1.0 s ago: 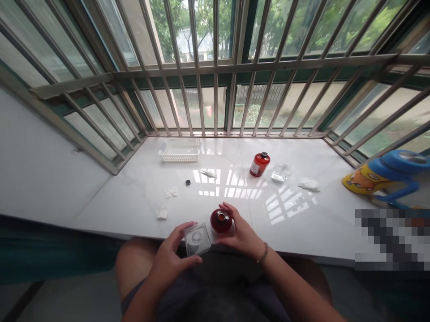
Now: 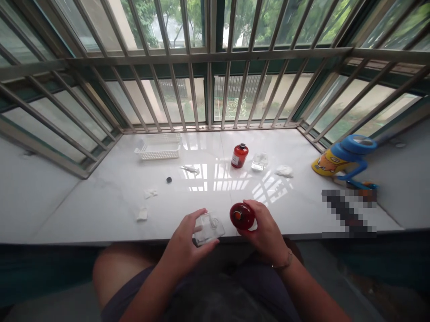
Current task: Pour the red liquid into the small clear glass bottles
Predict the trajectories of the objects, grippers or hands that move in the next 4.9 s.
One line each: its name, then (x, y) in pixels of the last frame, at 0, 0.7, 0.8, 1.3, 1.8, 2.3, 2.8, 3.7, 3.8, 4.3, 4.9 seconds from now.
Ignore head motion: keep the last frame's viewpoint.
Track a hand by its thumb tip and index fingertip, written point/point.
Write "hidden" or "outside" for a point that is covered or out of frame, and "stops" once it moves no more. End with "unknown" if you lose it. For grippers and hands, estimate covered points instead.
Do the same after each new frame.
small square clear glass bottle: (209, 228) (219, 227) (219, 227) (217, 227) stops
open red bottle with black neck: (244, 217) (245, 215) (244, 214) (244, 214) (244, 211) (244, 210) stops
left hand: (214, 240)/(206, 212) (227, 243)/(217, 213) (226, 242)/(217, 213) (225, 241)/(215, 213) stops
right hand: (242, 223)/(244, 202) (243, 217)/(242, 201) (244, 216)/(241, 201) (245, 214)/(237, 202) (246, 213)/(233, 202) (245, 212)/(233, 202) stops

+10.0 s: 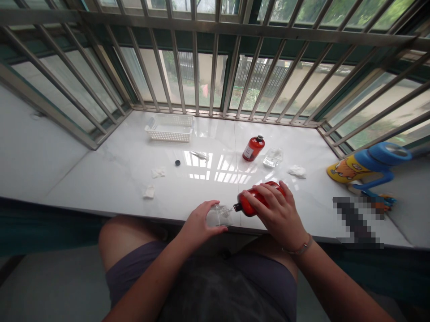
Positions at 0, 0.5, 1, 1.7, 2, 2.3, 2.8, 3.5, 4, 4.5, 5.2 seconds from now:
right hand: (259, 203)/(244, 193) (258, 202)/(244, 194) (258, 202)/(243, 193) (259, 202)/(243, 193) (257, 202)/(243, 194) (258, 202)/(242, 194) (257, 202)/(240, 194) (255, 203)/(238, 196) (253, 203)/(236, 197) stops

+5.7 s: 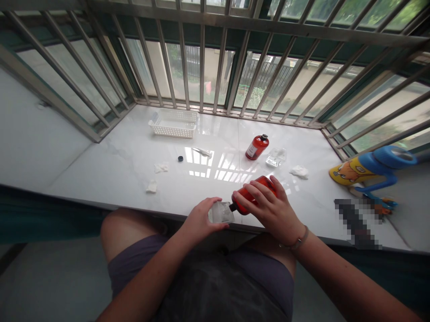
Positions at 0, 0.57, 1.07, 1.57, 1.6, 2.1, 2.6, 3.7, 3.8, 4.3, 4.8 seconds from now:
small square clear glass bottle: (221, 213) (221, 212) (222, 213) (222, 213) (222, 213) (220, 212) (195, 191) (203, 163) stops
open red bottle with black neck: (254, 195) (253, 195) (251, 194) (251, 195) (251, 195) (246, 205) (273, 198) (271, 194) stops
left hand: (227, 226)/(223, 201) (227, 227)/(223, 201) (227, 227)/(223, 202) (227, 226)/(223, 202) (227, 226)/(223, 202) (226, 227)/(221, 203) (200, 199)/(191, 182) (208, 169)/(197, 157) (208, 167)/(198, 156) (182, 167)/(181, 165) (169, 173)/(170, 174)
right hand: (253, 201)/(236, 195) (251, 201)/(234, 196) (249, 201)/(233, 196) (250, 202)/(233, 196) (250, 202)/(233, 196) (249, 208)/(241, 193) (259, 204)/(275, 186) (277, 210)/(282, 192) (282, 210)/(284, 193) (283, 199)/(286, 199) (278, 200)/(282, 198)

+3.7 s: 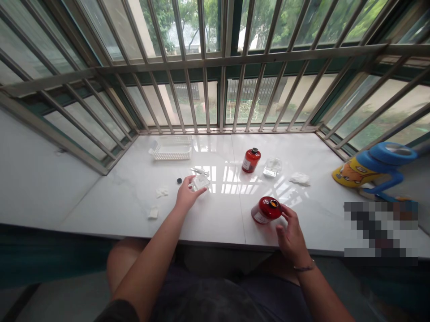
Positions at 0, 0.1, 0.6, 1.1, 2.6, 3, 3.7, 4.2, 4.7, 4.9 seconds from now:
large crumpled white tissue: (300, 179) (300, 179) (300, 179) (300, 179) (300, 179) (301, 177) (285, 212) (195, 231) (190, 218) (191, 217)
left hand: (205, 188)/(195, 178) (206, 186)/(195, 176) (181, 190)/(179, 188) (169, 197)/(170, 198) (167, 196)/(167, 195) (176, 215)/(177, 213) (218, 240)/(220, 232) (199, 231)/(198, 232) (185, 218)/(188, 214) (190, 222)/(193, 217)
right hand: (278, 226)/(282, 205) (283, 225)/(283, 206) (284, 213)/(289, 211) (280, 213)/(285, 211) (281, 207)/(281, 203) (295, 180)/(295, 178) (304, 207)/(300, 207) (242, 238)/(240, 235) (266, 243)/(264, 240) (278, 238)/(277, 234)

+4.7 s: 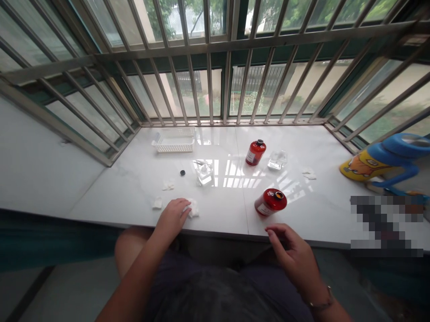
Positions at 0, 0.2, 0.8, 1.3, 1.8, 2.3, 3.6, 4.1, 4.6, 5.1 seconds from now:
large crumpled white tissue: (193, 208) (194, 208) (199, 196) (211, 195) (223, 194) (230, 181) hidden hidden (169, 166) (169, 166)
left hand: (189, 209)/(192, 205) (193, 212)/(196, 208) (197, 199)/(200, 194) (210, 199)/(213, 194) (221, 197)/(223, 192) (228, 183)/(229, 180) (206, 189)/(205, 186) (179, 163)/(177, 163) (204, 166)/(201, 160) (204, 164)/(207, 161)
right hand: (270, 233)/(268, 230) (282, 229)/(280, 225) (303, 209)/(304, 207) (295, 207)/(296, 205) (294, 207)/(294, 205) stops

